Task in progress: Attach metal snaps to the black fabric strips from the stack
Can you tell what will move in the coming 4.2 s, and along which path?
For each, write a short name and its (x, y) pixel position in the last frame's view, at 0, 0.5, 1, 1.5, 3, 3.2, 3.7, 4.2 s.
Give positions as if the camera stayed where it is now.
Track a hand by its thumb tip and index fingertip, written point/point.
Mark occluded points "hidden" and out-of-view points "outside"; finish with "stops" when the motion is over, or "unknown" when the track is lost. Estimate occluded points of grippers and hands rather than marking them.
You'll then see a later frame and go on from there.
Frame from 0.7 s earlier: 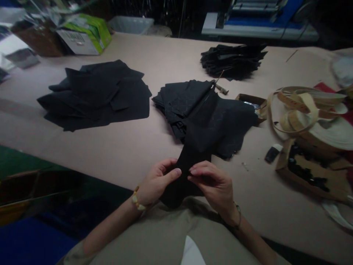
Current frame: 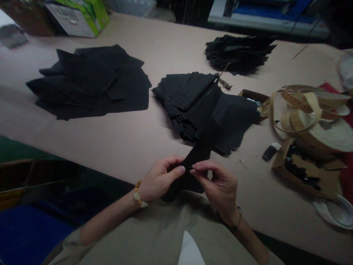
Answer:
black fabric piece: (193, 163) (196, 161) (196, 162) (140, 135) stops
pronged metal punch: hidden hidden hidden (178, 141) (193, 170) stops
small black metal snap: (191, 169) (192, 169) (193, 170) (221, 170) (199, 174) stops
left hand: (188, 168)/(194, 164) (189, 168)/(193, 166) (195, 174)/(191, 176) (180, 140)/(182, 132) (184, 173)/(187, 171) (187, 176)/(187, 175) (185, 176)/(184, 177) (184, 178)/(186, 179)
right hand: (193, 170)/(196, 169) (195, 169)/(198, 169) (193, 170)/(198, 168) (223, 170)/(219, 168) (199, 177)/(200, 179) (201, 176)/(201, 177) (197, 173)/(197, 174) (200, 173)/(199, 176)

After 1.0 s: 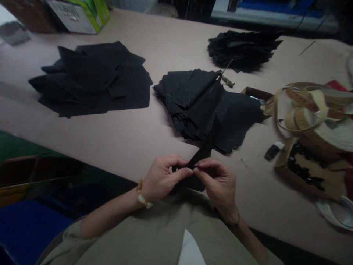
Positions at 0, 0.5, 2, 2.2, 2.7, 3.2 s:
black fabric piece: (197, 160) (141, 133) stops
pronged metal punch: hidden (179, 139) (194, 168) stops
small black metal snap: (194, 168) (222, 169) (200, 173) stops
left hand: (196, 172)/(192, 174) (182, 138)/(183, 130) (185, 171)/(188, 169) (188, 174)/(187, 173) (186, 174)/(184, 175) (185, 176)/(186, 178)
right hand: (194, 168)/(199, 166) (224, 169)/(220, 167) (200, 175)/(201, 177) (202, 174)/(202, 175) (198, 171)/(198, 172) (201, 172)/(200, 174)

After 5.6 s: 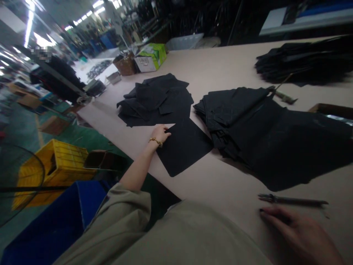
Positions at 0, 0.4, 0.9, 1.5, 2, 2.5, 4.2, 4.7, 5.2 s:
black fabric piece: (184, 146) (213, 184) (229, 189) (230, 189) (233, 190) (238, 189) (237, 199) (235, 197) (229, 195)
small black metal snap: (261, 211) (224, 192) (231, 197) (234, 197) (236, 202) hidden hidden hidden hidden
left hand: (172, 131)/(169, 129) (214, 176)/(218, 173) (228, 189)/(231, 188) (226, 191)/(230, 191) (231, 205)/(233, 201) (225, 219)/(233, 216) (223, 236)/(230, 233) (221, 226)/(221, 223) (220, 224)/(214, 214)
right hand: (263, 213)/(265, 210) (227, 198)/(225, 193) (233, 199)/(233, 198) (236, 200)/(236, 198) (241, 202)/(254, 184) (251, 221)/(240, 226) unknown

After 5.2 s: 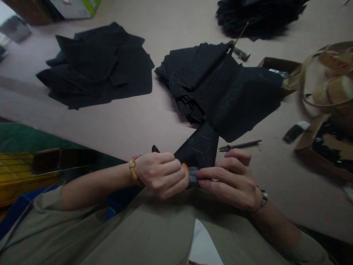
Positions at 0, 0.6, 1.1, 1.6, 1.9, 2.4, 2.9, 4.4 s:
black fabric piece: (196, 153) (193, 157) (192, 155) (192, 146) (194, 144) (182, 182) (186, 177) (195, 179)
left hand: (188, 180)/(183, 173) (188, 195)/(182, 186) (183, 185)/(180, 181) (189, 175)/(185, 169) (185, 168)/(184, 165) (192, 166)/(192, 172) (188, 157)/(191, 161) (187, 166)/(195, 165)
right hand: (208, 180)/(201, 183) (202, 186)/(194, 190) (199, 183)/(192, 183) (197, 177)/(193, 178) (197, 166)/(193, 169) (196, 167)/(193, 162) (196, 163)/(196, 158) (194, 166)/(197, 160)

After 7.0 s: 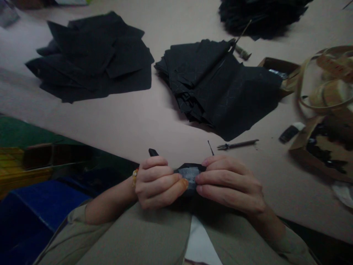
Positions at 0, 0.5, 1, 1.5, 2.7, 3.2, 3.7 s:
black fabric piece: (190, 175) (191, 173) (190, 170) (188, 171) (175, 183) (151, 175) (134, 170)
right hand: (205, 191)/(197, 191) (200, 190)/(195, 189) (206, 185)/(197, 184) (200, 181)/(203, 189) (186, 165)/(186, 169) unknown

